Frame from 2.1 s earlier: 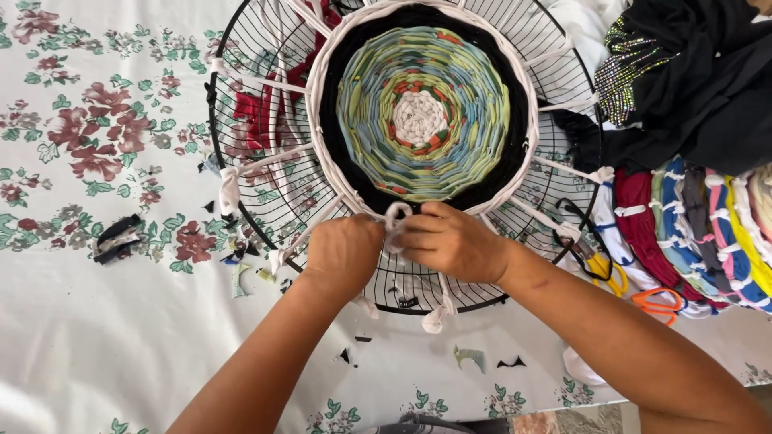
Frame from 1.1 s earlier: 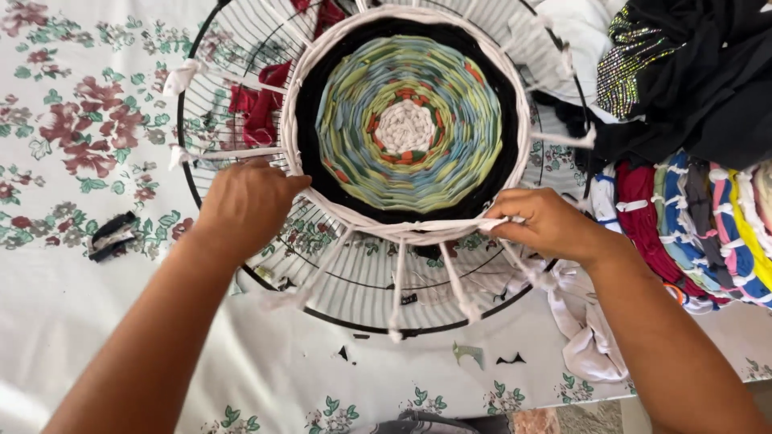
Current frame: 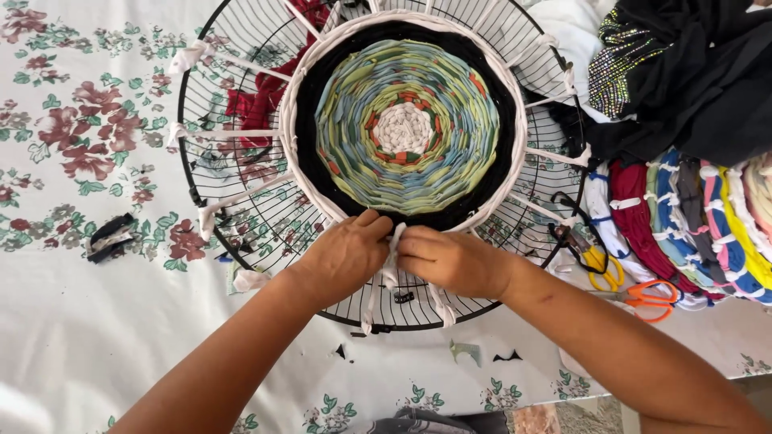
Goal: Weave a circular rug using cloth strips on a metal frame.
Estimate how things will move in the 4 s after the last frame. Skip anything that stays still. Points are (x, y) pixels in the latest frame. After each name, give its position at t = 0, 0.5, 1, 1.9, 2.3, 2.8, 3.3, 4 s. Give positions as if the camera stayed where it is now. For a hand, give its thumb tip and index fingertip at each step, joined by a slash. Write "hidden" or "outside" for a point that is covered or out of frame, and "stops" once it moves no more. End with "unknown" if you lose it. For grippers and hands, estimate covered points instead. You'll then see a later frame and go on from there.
round wire frame with woven rug: (403, 128) (404, 128) (403, 132) (406, 134) (413, 142) (414, 147) stops
white weaving strip: (393, 251) (412, 258) (480, 191) (487, 179) (491, 212) (398, 255) (408, 267) (492, 190)
left hand: (374, 258)/(373, 256) (360, 265)/(365, 257) (332, 249)/(350, 236) (427, 267)/(432, 261) (406, 278)/(393, 276) (367, 276)/(366, 270) (350, 266)/(355, 263) (395, 260)/(398, 259)
right hand: (414, 264)/(404, 259) (444, 269)/(443, 259) (499, 185)/(492, 178) (500, 151)/(495, 144) (501, 214)/(494, 203) (431, 268)/(417, 262) (451, 273)/(438, 262) (504, 181)/(492, 177)

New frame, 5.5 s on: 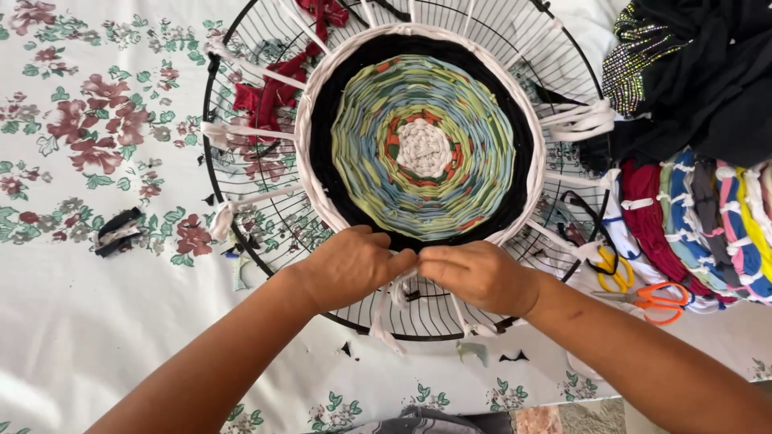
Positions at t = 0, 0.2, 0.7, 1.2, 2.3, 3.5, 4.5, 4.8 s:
white weaving strip: (407, 275) (405, 277) (430, 262) (473, 237) (446, 206) stops
left hand: (384, 270)/(397, 259) (380, 266)/(391, 255) (382, 271)/(409, 255) (343, 225)/(376, 196) (444, 218)/(434, 207) (437, 206)/(441, 216) (436, 199)/(437, 205) (436, 203)/(442, 213)
right hand: (436, 278)/(426, 267) (442, 295)/(430, 287) (465, 285)/(451, 273) (494, 233)/(491, 224) (456, 205)/(454, 207) (447, 229)/(454, 213) (454, 223)/(461, 214) (453, 221)/(459, 216)

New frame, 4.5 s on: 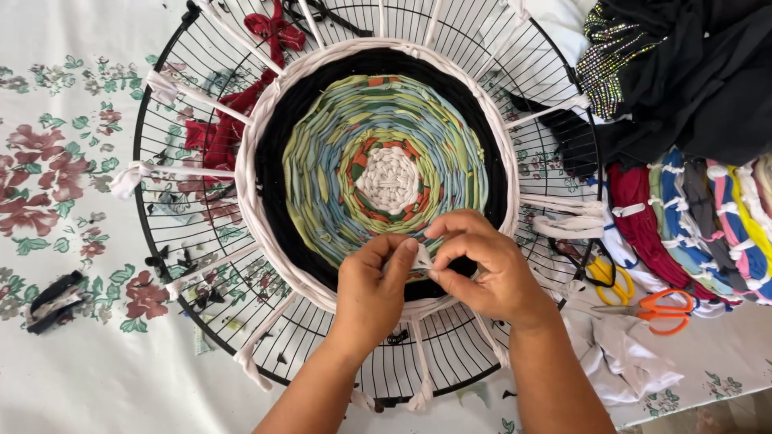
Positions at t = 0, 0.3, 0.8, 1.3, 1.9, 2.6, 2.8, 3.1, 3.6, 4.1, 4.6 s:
white weaving strip: (422, 256) (421, 257) (412, 259) (416, 256) (430, 254) (399, 223) (397, 226) (402, 240) (406, 240) (433, 242) (454, 254)
long white cloth strip: (568, 224) (568, 224) (568, 224) (568, 224) (583, 202) (515, 257) (503, 246) (485, 219) (482, 267) (487, 225) (429, 232)
left hand: (412, 244)/(414, 249) (413, 247)/(421, 256) (425, 259)/(422, 249) (431, 254)/(436, 260) (443, 258)/(450, 255) (401, 232)/(405, 211) (412, 242)/(406, 213) (419, 251)/(410, 215) (422, 253)/(414, 222) (440, 265)/(436, 228) (449, 278)/(452, 244)
right hand: (432, 273)/(440, 264) (432, 270)/(438, 265) (439, 253)/(436, 238) (443, 255)/(447, 258) (503, 228)/(506, 221) (399, 280)/(399, 274) (408, 274)/(404, 274) (508, 198)/(489, 182) (396, 319)/(392, 317) (456, 228)/(429, 249) (469, 222)/(448, 220)

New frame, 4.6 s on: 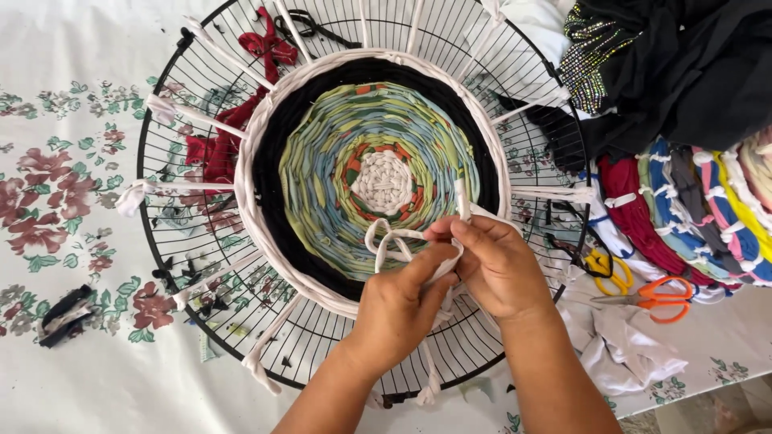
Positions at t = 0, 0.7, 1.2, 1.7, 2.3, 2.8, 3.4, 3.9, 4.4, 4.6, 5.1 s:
white weaving strip: (449, 257) (429, 268) (419, 259) (425, 251) (423, 257) (418, 275) (418, 269) (404, 274) (413, 266) (418, 265) (430, 262)
long white cloth strip: (422, 236) (424, 239) (438, 235) (440, 231) (439, 232) (415, 236) (416, 234) (420, 238) stops
left hand: (446, 280)/(446, 247) (431, 263)/(429, 250) (411, 245)/(421, 238) (419, 254)/(425, 241) (412, 248)/(411, 229) (412, 267)/(410, 259) (419, 264)/(419, 259) (407, 247)/(419, 258) (411, 247)/(419, 247) (413, 253)/(423, 249) (421, 261)/(424, 249)
right hand: (462, 225)/(441, 224) (470, 225)/(466, 218) (429, 250)/(433, 235) (436, 251)/(439, 247) (436, 245)/(436, 236) (429, 268)/(432, 258) (433, 265)/(438, 240) (421, 264)/(423, 246) (430, 266)/(426, 257) (434, 259)/(434, 249) (439, 260)/(440, 253)

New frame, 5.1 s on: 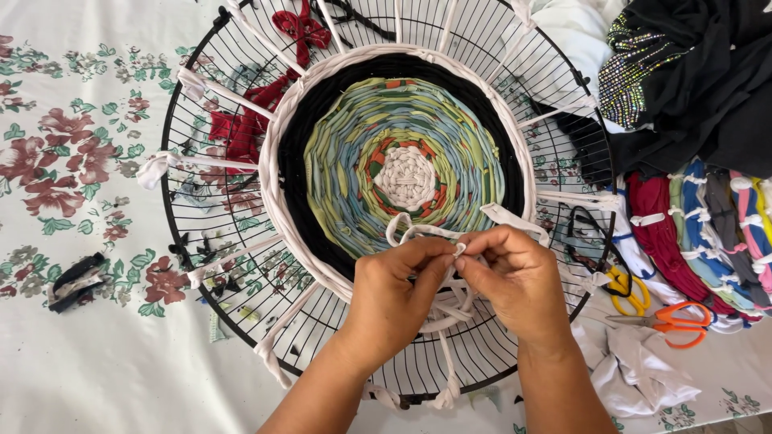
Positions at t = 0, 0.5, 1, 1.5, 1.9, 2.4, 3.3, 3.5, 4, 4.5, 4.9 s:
left hand: (446, 261)/(449, 249) (438, 251)/(447, 245) (437, 251)/(436, 250) (434, 243)/(442, 242) (439, 253)/(445, 248) (441, 253)/(445, 249) (451, 263)/(457, 260) (441, 256)/(446, 260) (448, 263)/(449, 261) (443, 251)/(451, 247) (452, 260)/(458, 258)
right hand: (462, 262)/(464, 255) (458, 260)/(459, 251) (456, 277)/(456, 266) (461, 260)/(459, 244) (459, 265)/(464, 261) (465, 261)/(465, 250) (465, 259)/(462, 249) (488, 248)/(477, 243) (453, 299)/(461, 287) (462, 262)/(460, 247) (465, 262)/(460, 252)

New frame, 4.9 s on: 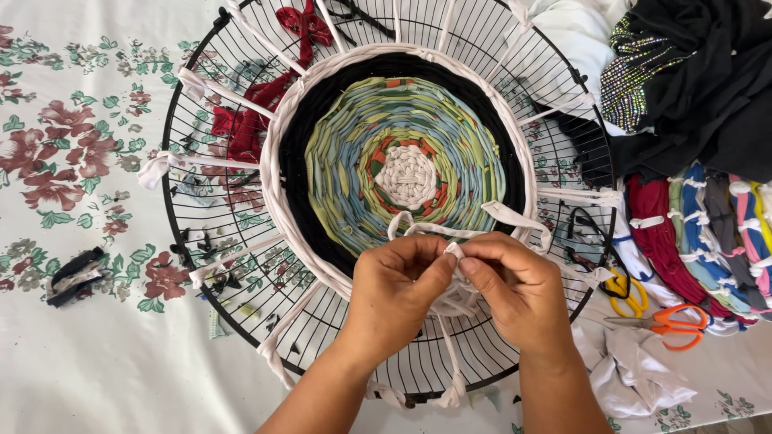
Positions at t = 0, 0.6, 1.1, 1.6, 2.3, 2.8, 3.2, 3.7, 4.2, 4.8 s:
white weaving strip: (451, 253) (453, 255) (417, 267) (387, 287) (378, 297) (355, 296) (357, 287) (367, 291) (346, 287) (333, 280)
long white cloth strip: (458, 235) (464, 228) (458, 257) (468, 184) (502, 185) (466, 186) (460, 177) (422, 202) (458, 190) (430, 174)
left hand: (453, 259)/(459, 258) (455, 260)/(462, 260) (393, 210)/(412, 225) (389, 189)/(387, 208) (393, 161)/(390, 167) (389, 185)/(376, 181) (396, 144)/(387, 146) (419, 142)/(413, 148) (395, 156)/(382, 151) (336, 148)/(325, 146)
right hand: (466, 262)/(461, 251) (469, 256)/(469, 256) (470, 230)/(451, 233) (487, 148)/(482, 157) (404, 186)/(430, 214) (487, 131)/(498, 162) (478, 126)/(505, 171) (419, 151)/(436, 183) (494, 137)/(506, 172) (556, 115)/(560, 152)

